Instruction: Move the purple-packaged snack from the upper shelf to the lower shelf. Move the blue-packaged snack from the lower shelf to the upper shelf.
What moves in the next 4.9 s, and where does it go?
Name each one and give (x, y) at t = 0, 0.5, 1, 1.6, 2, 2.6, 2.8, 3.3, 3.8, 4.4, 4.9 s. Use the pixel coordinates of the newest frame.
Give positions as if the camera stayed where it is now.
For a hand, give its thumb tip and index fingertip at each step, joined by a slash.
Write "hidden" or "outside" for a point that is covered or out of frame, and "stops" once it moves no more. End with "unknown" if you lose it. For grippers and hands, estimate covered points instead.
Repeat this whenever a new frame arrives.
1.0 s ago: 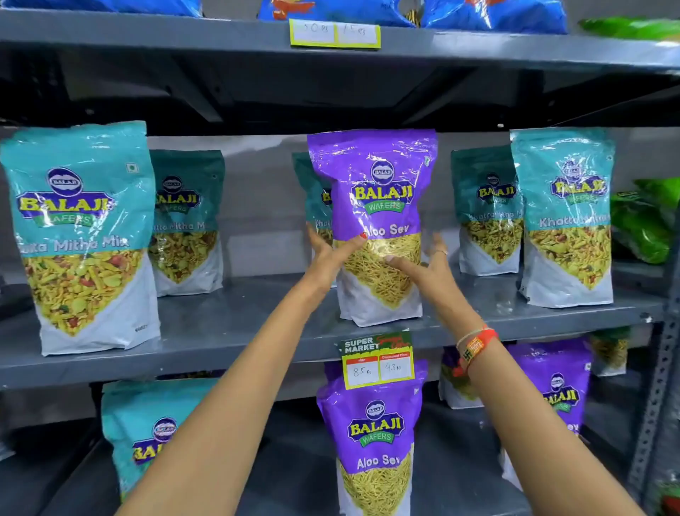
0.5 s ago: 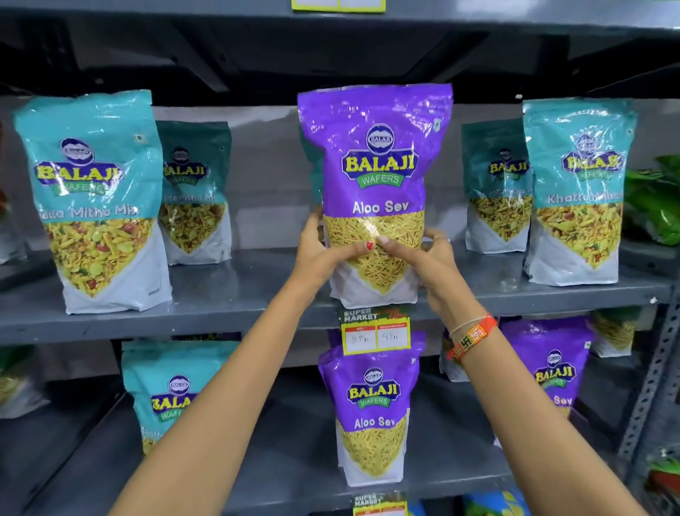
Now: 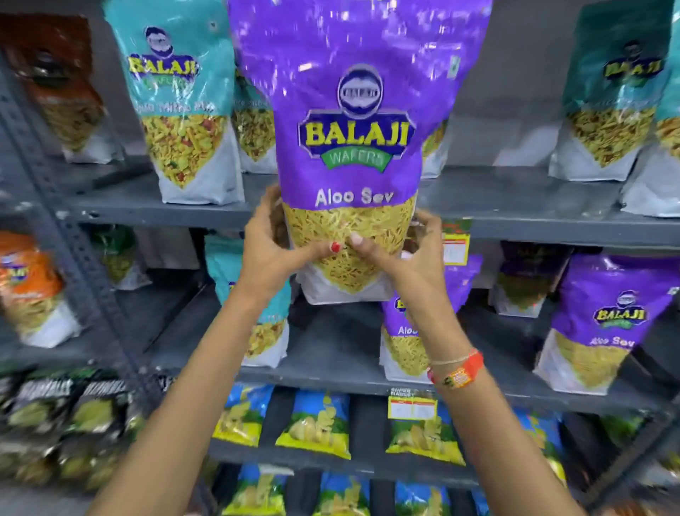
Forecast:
purple Balaji Aloo Sev pouch: (354, 154) (300, 292) (307, 297) (302, 295) (318, 294) stops
teal-blue Balaji Khatta Mitha Mix pouch: (266, 309) (266, 309) (266, 309) (266, 309) (266, 309) (246, 302) (218, 307) (235, 224) (433, 51) (466, 86) (446, 124)
left hand: (340, 242)/(301, 191) (318, 341)/(294, 307) (320, 352)/(306, 316) (319, 346)/(295, 315) (248, 330)/(228, 321) (233, 339)/(217, 323) (212, 351)/(194, 332) (227, 300)/(202, 267) (428, 123)/(394, 112) (458, 149)/(416, 136) (295, 275)/(289, 259)
right hand: (353, 244)/(400, 215) (318, 341)/(354, 318) (319, 341)/(355, 332) (322, 345)/(348, 321) (253, 368)/(267, 346) (239, 348)/(263, 333) (221, 356)/(248, 328) (244, 302)/(289, 270) (440, 134)/(472, 119) (468, 163)/(506, 151) (339, 323)/(339, 310)

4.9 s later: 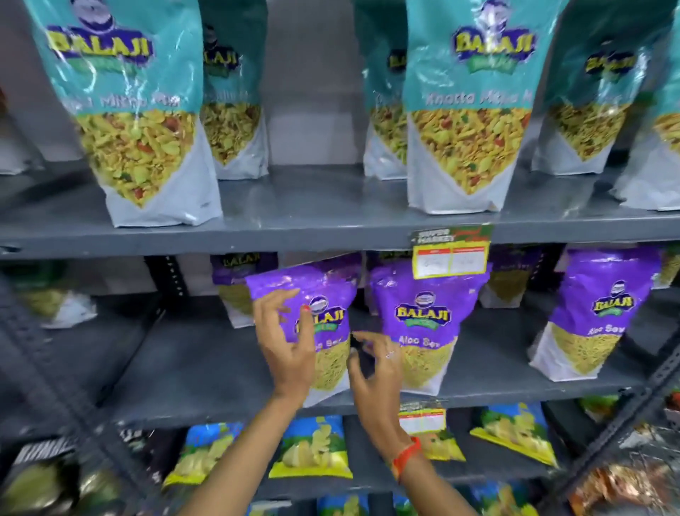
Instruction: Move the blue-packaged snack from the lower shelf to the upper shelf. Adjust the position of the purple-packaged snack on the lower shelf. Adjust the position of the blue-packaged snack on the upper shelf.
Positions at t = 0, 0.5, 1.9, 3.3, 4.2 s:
purple Balaji Aloo Sev pouch: (322, 328) (312, 330) (221, 327) (206, 328) (206, 328)
teal-blue Balaji Khatta Mitha Mix pouch: (473, 90) (473, 90) (473, 90) (450, 92) (438, 156)
left hand: (301, 304)/(294, 287) (297, 369)/(289, 356) (192, 369)/(177, 350) (442, 134)/(409, 133) (366, 333)/(363, 325)
right hand: (353, 350)/(350, 335) (313, 382)/(340, 345) (218, 388)/(255, 352) (470, 144)/(484, 138) (451, 344)/(459, 340)

